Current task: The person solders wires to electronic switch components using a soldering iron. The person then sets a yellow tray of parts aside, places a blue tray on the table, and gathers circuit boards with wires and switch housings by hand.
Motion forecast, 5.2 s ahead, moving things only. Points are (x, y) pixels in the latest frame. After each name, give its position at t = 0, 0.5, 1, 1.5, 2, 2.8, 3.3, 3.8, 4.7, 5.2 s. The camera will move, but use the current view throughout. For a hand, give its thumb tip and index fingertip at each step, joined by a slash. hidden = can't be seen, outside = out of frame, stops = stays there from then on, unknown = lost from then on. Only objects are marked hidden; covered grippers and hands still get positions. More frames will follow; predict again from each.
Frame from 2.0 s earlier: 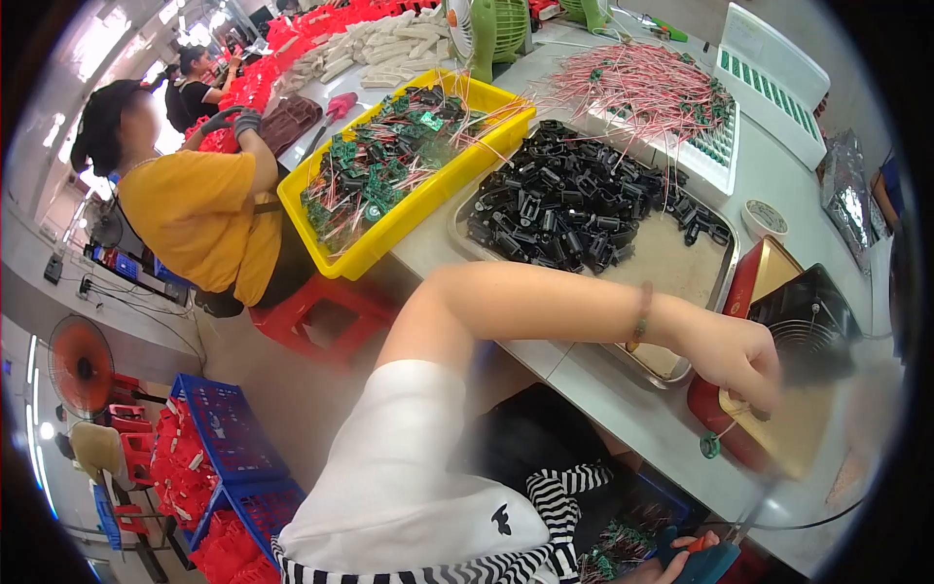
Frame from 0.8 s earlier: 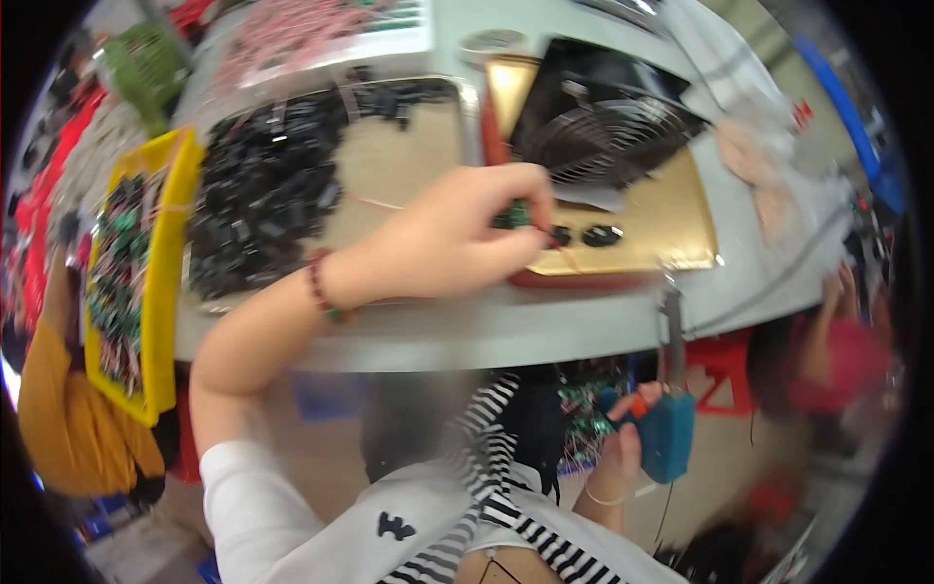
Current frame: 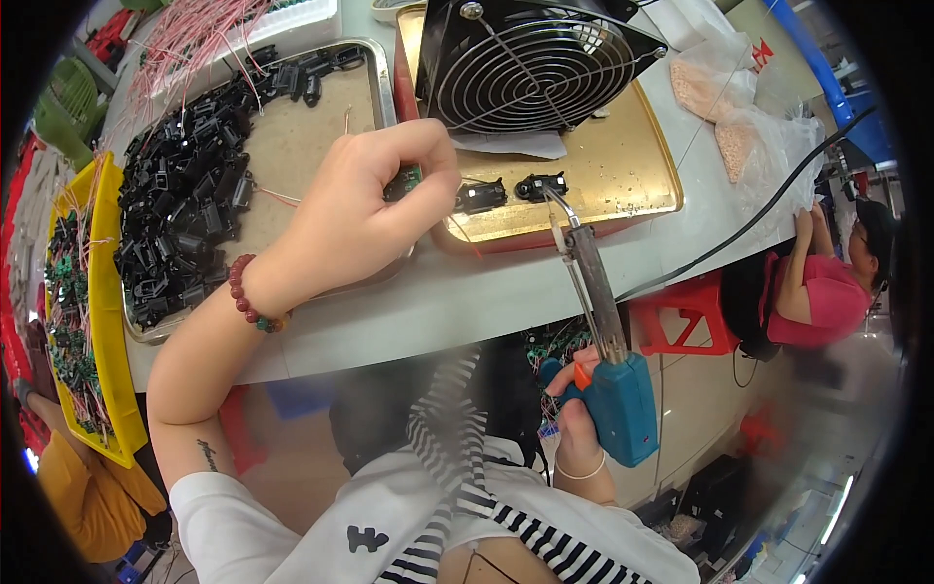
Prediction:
teal soldering gun: (619, 377) (597, 378) (598, 376) (595, 375) (594, 381) (600, 384) (600, 382) (613, 383) (609, 376) (608, 372)
green circuit board with wires: (404, 181) (403, 192) (412, 186) (413, 192) (416, 190) (418, 189) (419, 189) (418, 186) (417, 136) (419, 138)
left hand: (444, 181)/(431, 187) (441, 192)/(428, 187) (437, 184)/(421, 187) (434, 193)/(418, 195) (437, 193)/(420, 194) (433, 196)/(420, 196) (433, 198)/(420, 198) (436, 235)/(434, 198) (417, 185)/(416, 180) (419, 193)/(417, 185)
right hand: (567, 401)/(579, 358) (539, 403)/(541, 392) (540, 399)/(544, 388) (532, 398)/(540, 389) (536, 402)/(549, 371) (540, 409)/(559, 377) (543, 409)/(564, 368) (562, 414)/(576, 361) (555, 398)/(562, 376) (551, 393)/(565, 372)

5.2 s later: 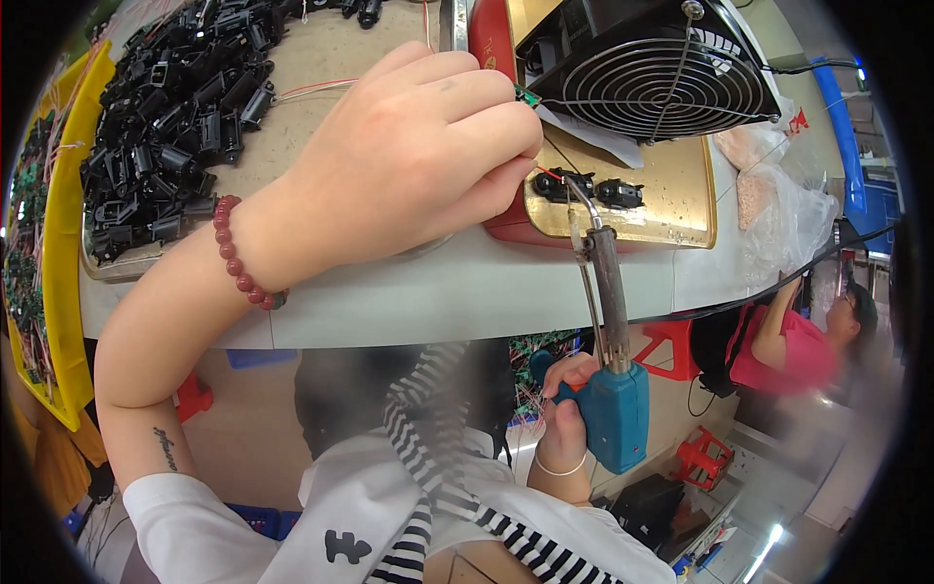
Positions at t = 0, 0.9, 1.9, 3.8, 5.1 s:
right hand: (556, 397)/(572, 378) (566, 409)/(575, 381) (573, 412)/(588, 371) (566, 413)/(588, 361) (565, 412)/(587, 359)

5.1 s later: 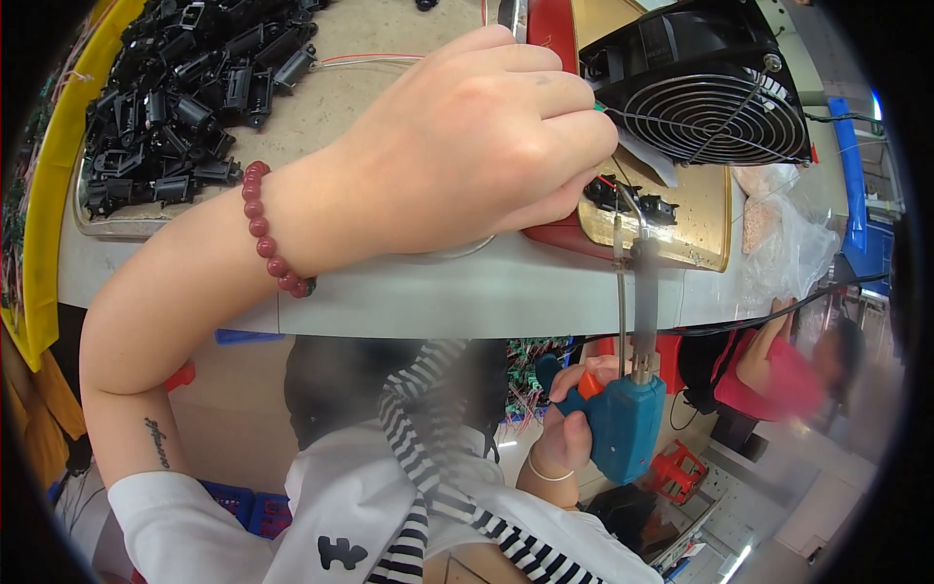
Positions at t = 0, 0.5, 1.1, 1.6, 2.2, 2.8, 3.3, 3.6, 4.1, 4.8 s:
green circuit board with wires: (598, 107) (599, 107) (600, 107) (595, 109) (573, 96) (718, 139) hidden hidden hidden hidden
right hand: (579, 416)/(600, 365) (579, 419)/(604, 363) (579, 419)/(606, 364) (594, 427)/(615, 370) (598, 429)/(618, 373) (605, 428)/(621, 365) (607, 411)/(629, 360) (603, 416)/(621, 363) (600, 408)/(619, 358) (598, 425)/(602, 373)

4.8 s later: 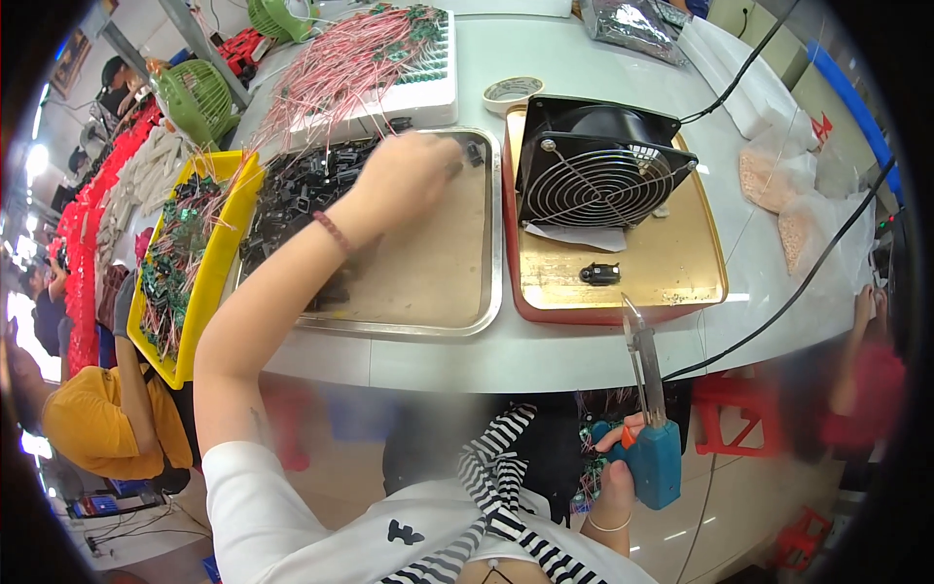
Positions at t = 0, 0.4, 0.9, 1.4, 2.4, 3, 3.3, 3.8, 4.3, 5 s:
left hand: (441, 168)/(447, 163) (371, 119)/(376, 111) (344, 95)/(347, 87) (384, 98)/(379, 91) (315, 105)/(312, 102) (245, 83)/(248, 76) (254, 96)/(261, 97) (269, 83)/(274, 87) (280, 90)/(282, 94) (294, 136)/(295, 118)

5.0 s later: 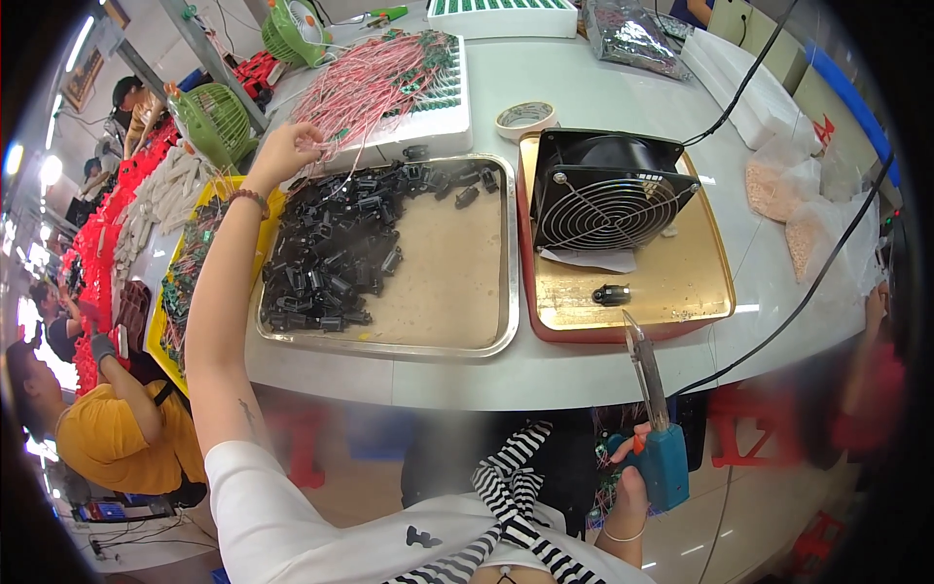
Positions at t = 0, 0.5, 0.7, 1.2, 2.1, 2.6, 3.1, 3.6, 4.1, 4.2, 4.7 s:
left hand: (316, 161)/(317, 143) (313, 152)/(310, 143) (310, 162)/(321, 147) (268, 137)/(271, 125) (294, 157)/(289, 153) (274, 136)/(273, 136) (258, 103)/(258, 106) (272, 104)/(278, 107) (282, 117)/(281, 122) (287, 122)/(284, 128) (297, 157)/(296, 148)

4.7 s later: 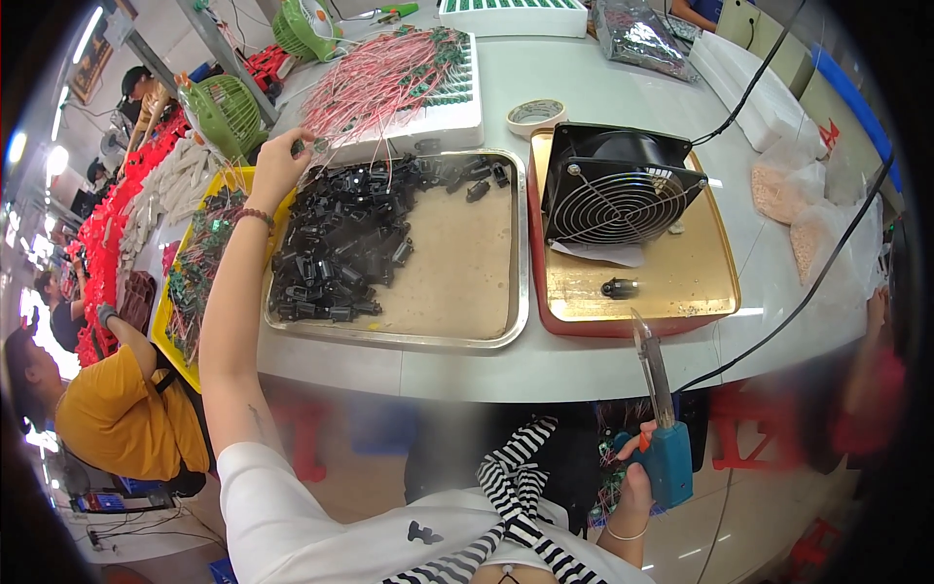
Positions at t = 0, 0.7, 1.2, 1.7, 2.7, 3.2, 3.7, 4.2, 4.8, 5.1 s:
green circuit board with wires: hidden hidden hidden (325, 140) (306, 139) (257, 65) (503, 320) (512, 317) stops
left hand: (310, 149)/(308, 140) (314, 128)/(313, 126) (312, 126)/(313, 126) (319, 135)/(322, 137) (283, 115)/(293, 113) (175, 53)/(199, 54) (519, 290)/(501, 268) (516, 276)/(517, 265) (499, 289)/(521, 286) (518, 311)/(532, 305)

